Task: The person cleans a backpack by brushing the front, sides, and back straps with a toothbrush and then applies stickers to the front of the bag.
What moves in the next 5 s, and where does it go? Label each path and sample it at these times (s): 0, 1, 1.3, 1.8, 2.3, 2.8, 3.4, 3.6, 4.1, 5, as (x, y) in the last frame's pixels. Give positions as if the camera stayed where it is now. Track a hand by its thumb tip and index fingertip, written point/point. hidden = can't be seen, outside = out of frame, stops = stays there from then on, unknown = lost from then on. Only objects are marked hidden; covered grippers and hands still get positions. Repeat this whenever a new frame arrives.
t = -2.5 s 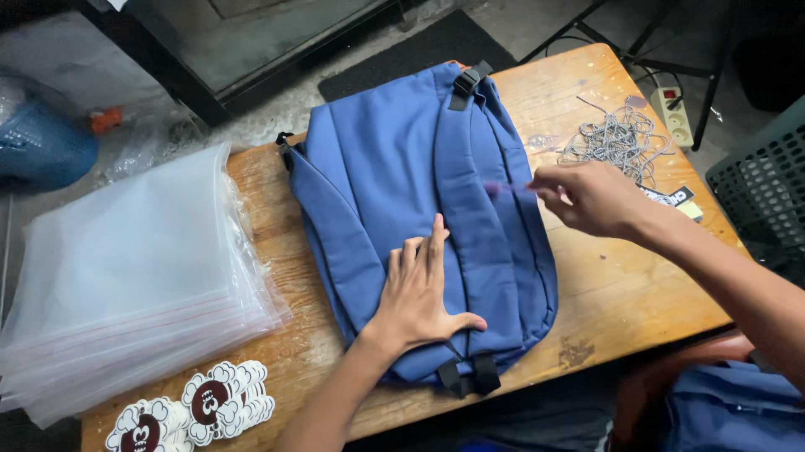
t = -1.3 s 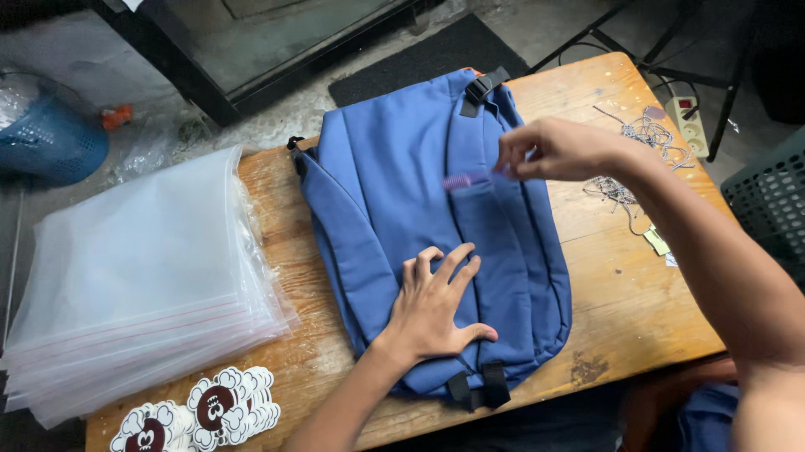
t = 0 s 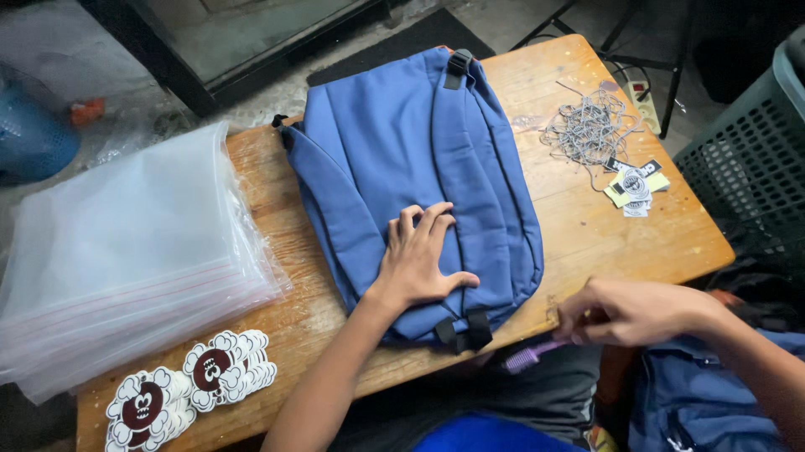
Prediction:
purple toothbrush: (560, 342) (482, 248) (442, 246) (352, 188) (313, 117) (405, 236) (460, 353) (451, 265) (495, 232) (518, 203)
left hand: (479, 284)/(451, 223) (389, 283)/(376, 243) (381, 286)/(346, 227) (384, 293)/(339, 249) (378, 293)/(357, 237) (377, 281)/(365, 244) (351, 248)/(376, 238) (361, 242)/(368, 231) (420, 221)/(422, 213) (472, 249)/(464, 237)
right hand: (576, 339)/(571, 350) (478, 264)/(484, 244) (455, 259)/(446, 243) (354, 190)/(353, 185) (318, 119)/(315, 116) (416, 238)/(409, 234) (470, 344)/(471, 349) (463, 274)/(459, 268) (462, 255)/(504, 237) (520, 221)/(522, 199)

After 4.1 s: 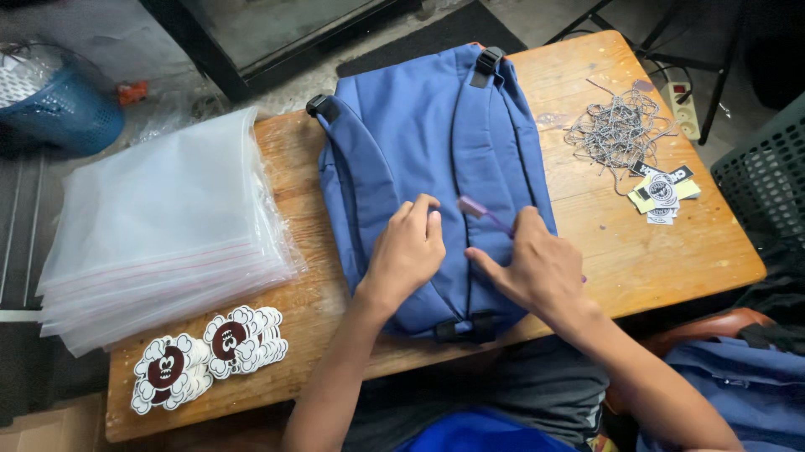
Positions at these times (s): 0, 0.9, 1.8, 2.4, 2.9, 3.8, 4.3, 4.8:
blue backpack with brown leather base: (434, 191) (438, 187) (436, 189) (440, 190) (437, 190) (437, 193) (441, 208) (411, 171)
purple toothbrush: (509, 231) (530, 200) (530, 246) (543, 299) (543, 128) (522, 235) (583, 216) (392, 364)
left hand: (435, 215)/(438, 208) (486, 247)/(478, 234) (481, 246)/(478, 244) (480, 237)/(466, 211) (485, 243)/(497, 207) (450, 346)/(460, 298) (435, 331)/(394, 264) (303, 233)/(363, 201)
right hand: (475, 252)/(518, 236) (534, 221)/(539, 199) (552, 262)/(556, 270) (558, 303)/(555, 304) (544, 132)/(544, 123) (505, 245)/(529, 234) (535, 223)/(571, 214) (419, 282)/(436, 244)

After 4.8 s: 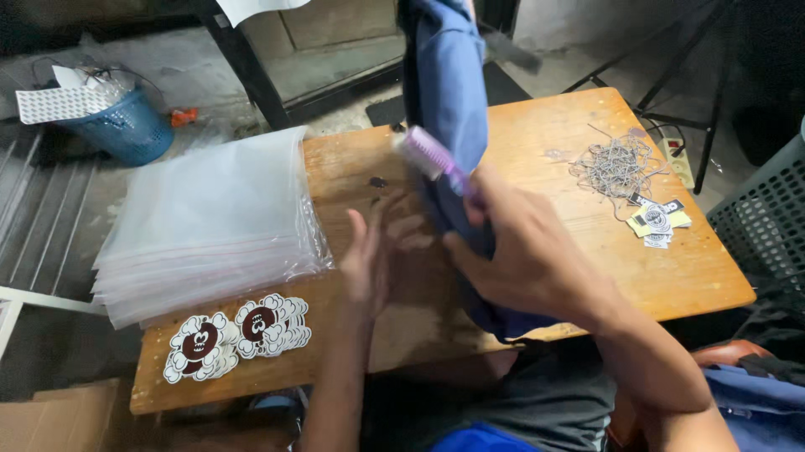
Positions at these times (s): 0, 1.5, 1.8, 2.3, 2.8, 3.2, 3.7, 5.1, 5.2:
blue backpack with brown leather base: (455, 151) (463, 235) (465, 229) (465, 231) (462, 223) stops
purple toothbrush: (472, 195) (576, 188) (533, 131) (554, 147) (618, 252) (631, 265) stops
maroon and white cartoon sticker tag: (259, 323) (259, 323) (259, 323) (259, 323) hidden hidden hidden (274, 334) (275, 335)
left hand: (353, 211)/(404, 191) (397, 234)/(368, 206) (410, 203)/(361, 172) (406, 206)/(362, 177) (531, 266)/(541, 234) (584, 279)/(596, 255) (580, 276)/(588, 261) (275, 390)/(291, 383) (277, 387)/(292, 380)
right hand: (454, 241)/(470, 209) (547, 207)/(574, 205) (497, 174)/(531, 144) (540, 159)/(554, 158) (611, 259)/(616, 251) (630, 219)/(636, 211) (599, 162)/(604, 165) (283, 366)/(284, 322) (280, 364)/(290, 326)

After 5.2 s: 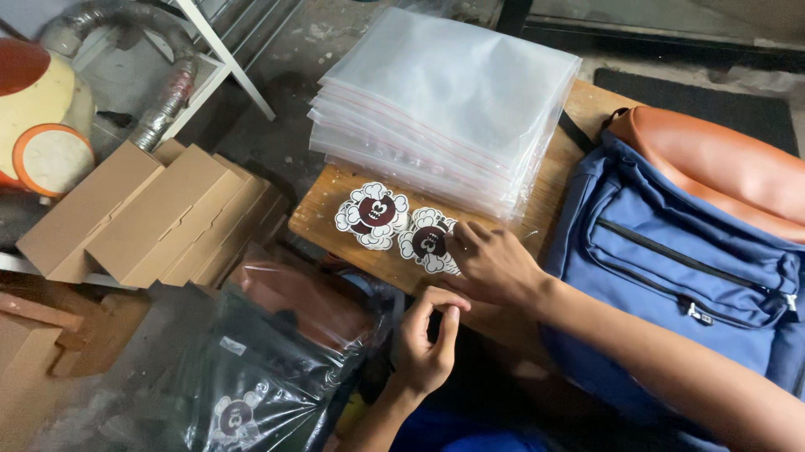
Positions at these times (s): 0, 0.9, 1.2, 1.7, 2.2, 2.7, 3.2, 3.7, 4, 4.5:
maroon and white cartoon sticker tag: (430, 242) (744, 222) (761, 231) (747, 249) (747, 254) (746, 257) (742, 261) (737, 266) (735, 266) (718, 308)
short silver ball chain: hidden (781, 224) (782, 234) (765, 255) (764, 261) (761, 262) (753, 259) (760, 265) (773, 262) hidden
left hand: (452, 306)/(465, 309) (734, 227)/(756, 216) (741, 231)/(778, 226) (729, 250)/(755, 246) (731, 254)/(758, 249) (721, 258)/(758, 252) (719, 251)/(761, 255) (709, 259)/(751, 262) (702, 259)/(745, 261) (719, 344)/(736, 326)
right hand: (431, 275)/(457, 248) (803, 237)/outside (783, 243)/(785, 241) (771, 267)/(772, 266) (768, 270)/(770, 268) (760, 270)/(761, 268) (742, 272)/(733, 261) (761, 268)/(751, 259) (780, 269)/(769, 262) (746, 322)/(749, 323)

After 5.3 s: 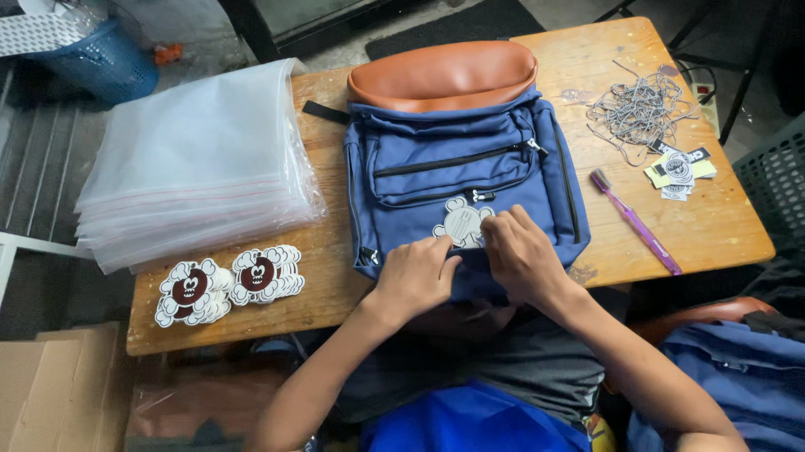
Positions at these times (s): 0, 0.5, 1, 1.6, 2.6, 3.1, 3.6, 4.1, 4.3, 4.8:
maroon and white cartoon sticker tag: (464, 225) (479, 226) (510, 281) (501, 293) (474, 237) (485, 243) (490, 247) (493, 250) (491, 249) (481, 244)
left hand: (457, 260)/(448, 254) (480, 317)/(476, 300) (476, 277)/(472, 273) (471, 281)/(475, 269) (472, 289)/(465, 264) (471, 290)/(467, 266) (469, 290)/(466, 268) (466, 274)/(473, 262) (466, 274)/(473, 260) (452, 277)/(458, 275)
right hand: (489, 230)/(486, 231) (501, 247)/(499, 246) (493, 274)/(505, 273) (479, 290)/(493, 282) (492, 257)/(495, 254) (483, 276)/(500, 268) (482, 278)/(493, 274) (476, 277)/(489, 270) (481, 280)/(493, 271) (497, 262)/(495, 266)

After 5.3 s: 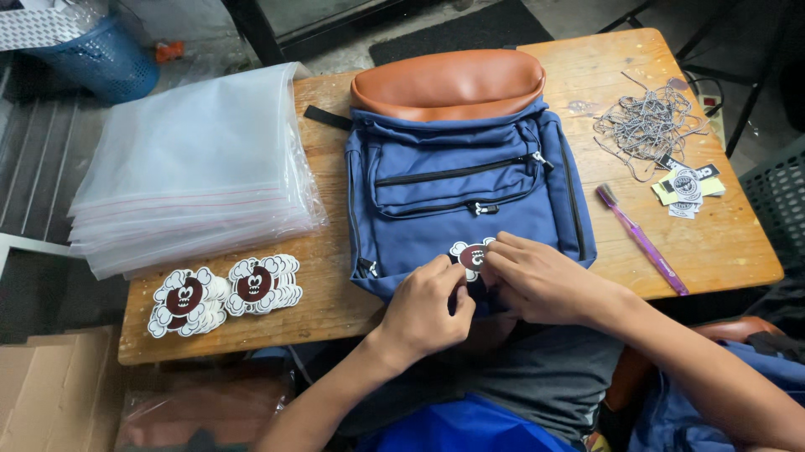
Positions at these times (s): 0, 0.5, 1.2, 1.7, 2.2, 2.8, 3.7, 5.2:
left hand: (461, 291)/(458, 293) (471, 288)/(462, 295) (461, 298)/(463, 291) (456, 289)/(454, 284) (466, 271)/(458, 280) (466, 265)/(461, 273) (469, 274)/(466, 268) (465, 265)/(476, 262)
right hand: (503, 286)/(498, 285) (494, 271)/(493, 287) (488, 279)/(499, 290) (485, 283)/(493, 273) (506, 281)/(478, 271) (486, 273)/(481, 268) (483, 265)/(481, 262) (471, 271)/(477, 266)

